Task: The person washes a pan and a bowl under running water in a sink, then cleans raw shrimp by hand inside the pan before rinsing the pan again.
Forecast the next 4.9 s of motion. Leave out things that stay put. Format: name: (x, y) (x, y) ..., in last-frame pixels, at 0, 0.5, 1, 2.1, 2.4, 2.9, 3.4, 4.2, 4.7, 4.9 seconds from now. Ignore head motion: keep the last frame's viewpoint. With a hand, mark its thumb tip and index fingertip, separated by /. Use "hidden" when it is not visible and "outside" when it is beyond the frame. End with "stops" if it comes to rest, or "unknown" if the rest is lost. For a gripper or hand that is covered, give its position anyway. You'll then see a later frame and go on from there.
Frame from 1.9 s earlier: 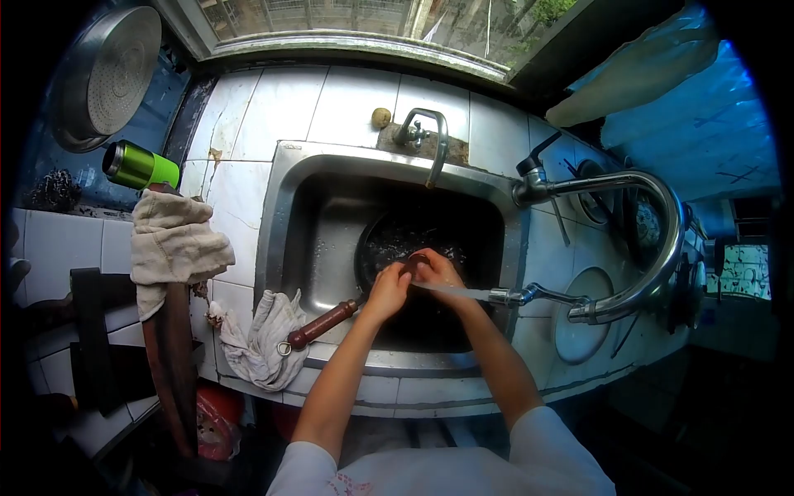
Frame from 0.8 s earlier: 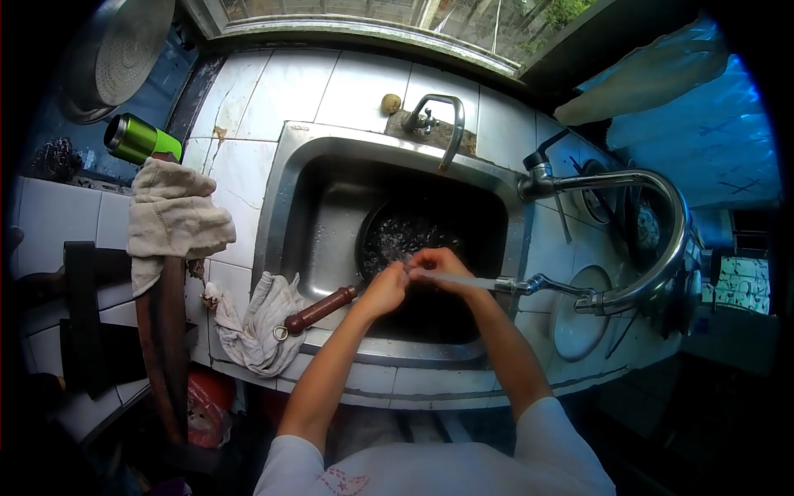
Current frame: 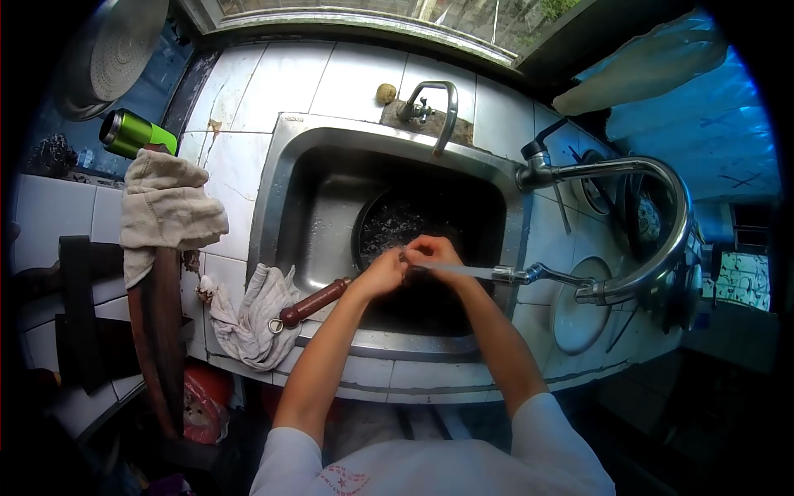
raw shrimp: (408, 258) (413, 250) (405, 246) (411, 249) (413, 246) (416, 241) hidden hidden hidden hidden
left hand: (405, 263)/(406, 263) (415, 251)/(408, 256) (405, 251)/(395, 249) (409, 242)/(411, 255) (408, 230)/(425, 232) (422, 245)/(433, 241) (419, 234)/(427, 241) (435, 238)/(434, 233) (422, 239)/(427, 234) (410, 232)/(424, 244)
right hand: (407, 255)/(406, 254) (412, 248)/(412, 250) (403, 252)/(402, 250) (411, 248)/(417, 247) (415, 240)/(413, 254) (424, 246)/(426, 255) (421, 248)/(416, 262) (427, 247)/(427, 268) (522, 151)/(535, 136) (528, 141)/(545, 130)

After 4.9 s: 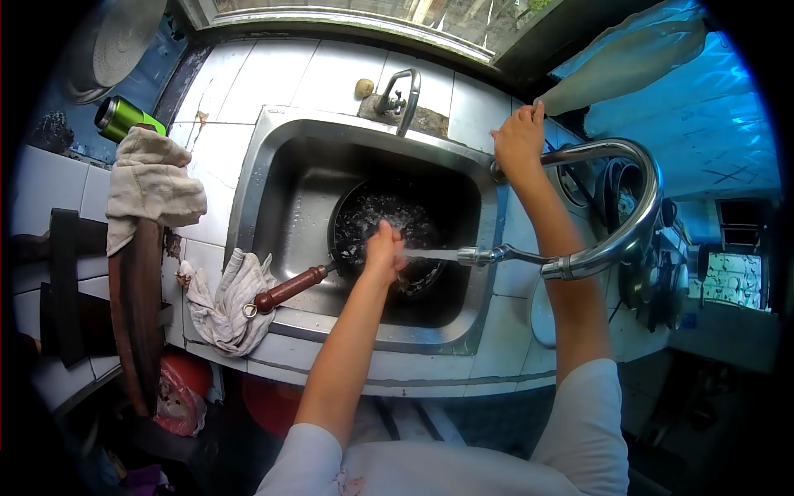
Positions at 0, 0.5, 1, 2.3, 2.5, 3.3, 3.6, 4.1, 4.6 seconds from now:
raw shrimp: hidden (409, 253) (420, 253) (550, 302) stops
raw shrimp: hidden hidden hidden (387, 229) (397, 239) (394, 256) (396, 260) (400, 257) hidden
left hand: (385, 222)/(399, 234) (390, 227)/(401, 230) (395, 219)/(404, 217) (372, 244)/(375, 230) (387, 250)/(393, 227) (394, 266)/(396, 263) (399, 271)/(401, 266) (408, 268)/(408, 268) (417, 279)/(420, 275)
right hand: (501, 132)/(519, 121) (418, 256)/(424, 256) (448, 268)/(448, 270) (394, 238)/(400, 236) (400, 235)/(408, 251) (401, 259)/(398, 250) (404, 263)/(402, 255) (401, 254)/(401, 252) (409, 262)/(411, 260)

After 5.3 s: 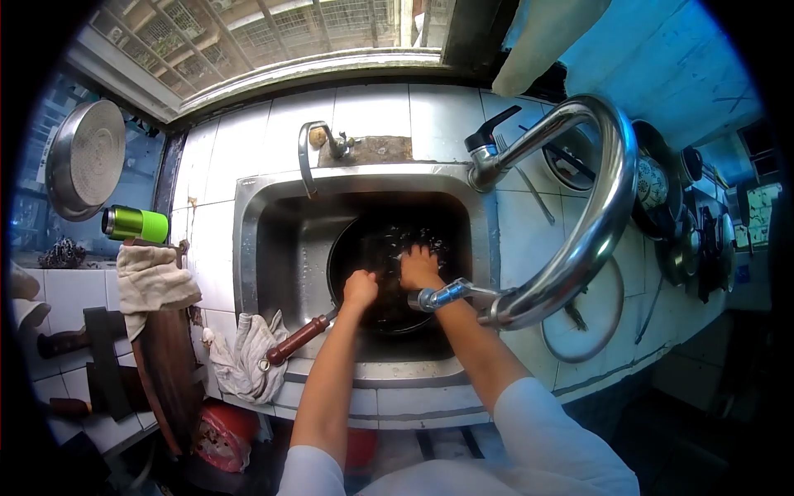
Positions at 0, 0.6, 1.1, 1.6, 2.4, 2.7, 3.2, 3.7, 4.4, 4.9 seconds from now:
raw shrimp: hidden hidden hidden hidden (387, 295) (389, 301) (396, 291) (402, 281) (579, 316) (579, 316)
left hand: (375, 270)/(374, 280) (395, 249)/(406, 266) (412, 250)/(416, 256) (391, 240)/(410, 249) (367, 276)/(381, 280) (376, 269)/(384, 281) (371, 260)/(380, 269) (393, 259)/(395, 262) (400, 275)/(400, 264) (372, 256)/(372, 257)
right hand: (407, 268)/(409, 247) (453, 145)/(457, 129) (469, 140)/(472, 126) (392, 240)/(401, 219) (392, 267)/(401, 273) (379, 294)/(379, 295) (379, 278)/(375, 274) (402, 283)/(406, 283) (508, 304)/(516, 283) (374, 257)/(391, 243)

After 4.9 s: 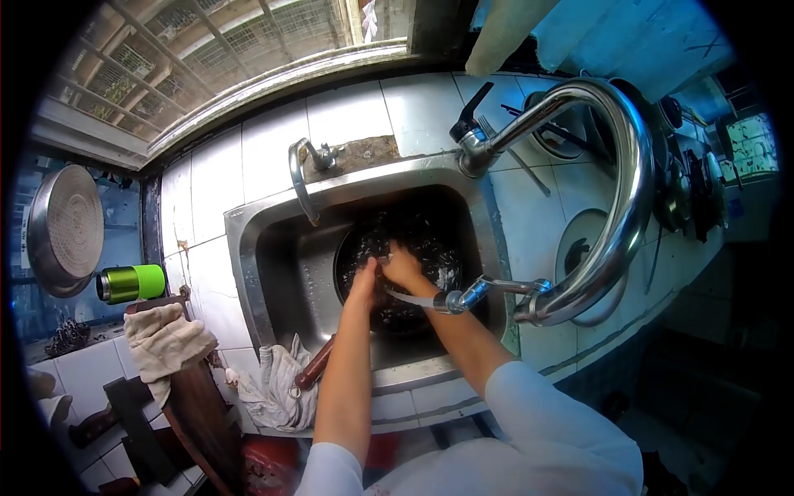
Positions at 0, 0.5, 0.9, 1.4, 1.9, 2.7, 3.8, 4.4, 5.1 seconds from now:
raw shrimp: hidden hidden hidden hidden hidden hidden hidden (391, 292) (389, 309)
left hand: (375, 259)/(374, 260) (376, 253)/(371, 261) (375, 265)/(379, 260) (371, 254)/(375, 258) (380, 269)/(387, 269) (389, 297)/(388, 295) (385, 299)/(389, 295) (396, 302)/(395, 289) (398, 313)/(399, 311)
right hand: (378, 260)/(391, 242) (388, 239)/(395, 237) (378, 265)/(379, 250) (383, 275)/(388, 263) (380, 276)/(394, 248) (411, 228)/(407, 203) (429, 277)/(433, 273) (399, 284)/(404, 279) (401, 308)/(399, 300)

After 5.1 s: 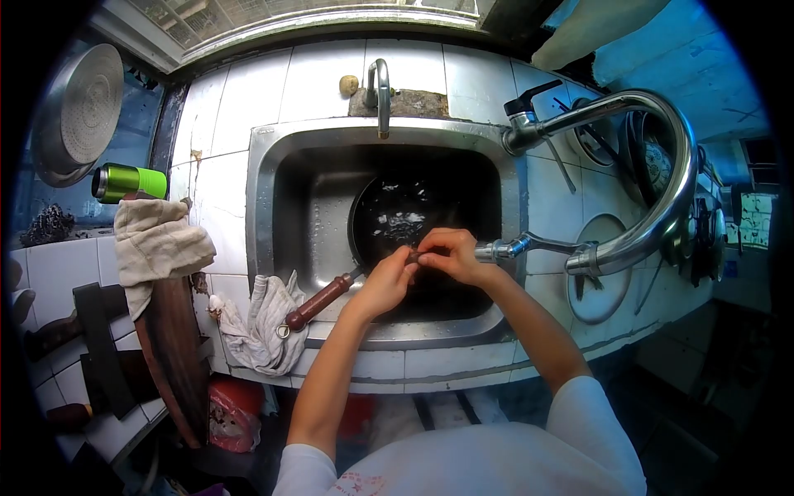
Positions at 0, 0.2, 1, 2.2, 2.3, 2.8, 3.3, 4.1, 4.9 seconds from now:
raw shrimp: (414, 255) (413, 257) (410, 234) (598, 281) stops
raw shrimp: hidden hidden hidden hidden hidden hidden (422, 224) (410, 223) (413, 254)
left hand: (415, 265)/(416, 264) (419, 266)/(421, 265) (404, 241)/(397, 237) (430, 245)/(435, 234) (443, 245)/(452, 228) (442, 241)/(439, 236) (421, 233)/(420, 238) (409, 227)/(410, 233) (416, 270)/(422, 266)
right hand: (423, 259)/(421, 251) (419, 254)/(417, 249) (408, 238)/(411, 235) (632, 286)/(641, 277) (625, 289)/(634, 278) (512, 273)/(512, 265) (439, 234)/(433, 208) (413, 245)/(417, 208) (420, 264)/(421, 252)

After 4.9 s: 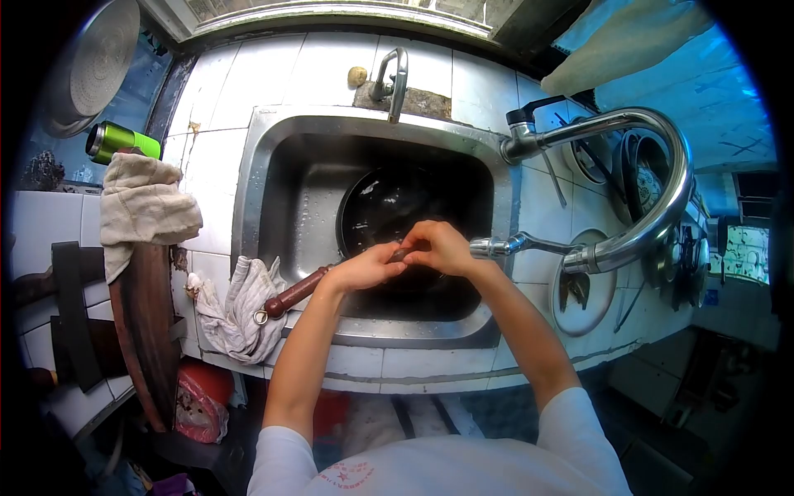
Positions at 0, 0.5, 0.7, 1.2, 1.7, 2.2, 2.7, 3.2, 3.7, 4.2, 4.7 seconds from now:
raw shrimp: (402, 250) (400, 246) (405, 231) (401, 227) (390, 228) (454, 253) (521, 281) (580, 306) stops
raw shrimp: hidden hidden hidden hidden hidden hidden hidden (428, 240) (406, 240) (406, 233) (411, 235)
left hand: (404, 266)/(409, 264) (415, 257)/(412, 258) (412, 242)/(412, 242) (407, 236)/(408, 229) (383, 236)/(380, 238) (377, 234)/(374, 231) (408, 264)/(407, 256) (420, 234)/(428, 234) (400, 247)/(403, 225) (403, 240)/(396, 238) (404, 244)/(401, 237)
right hand: (409, 260)/(410, 248) (404, 242)/(406, 241) (403, 221)/(403, 223) (398, 223)/(403, 220) (397, 234)/(396, 225) (429, 227)/(432, 223) (593, 296)/(606, 285) (432, 251)/(436, 238) (409, 244)/(412, 239) (412, 242)/(410, 233) (413, 241)/(412, 227)

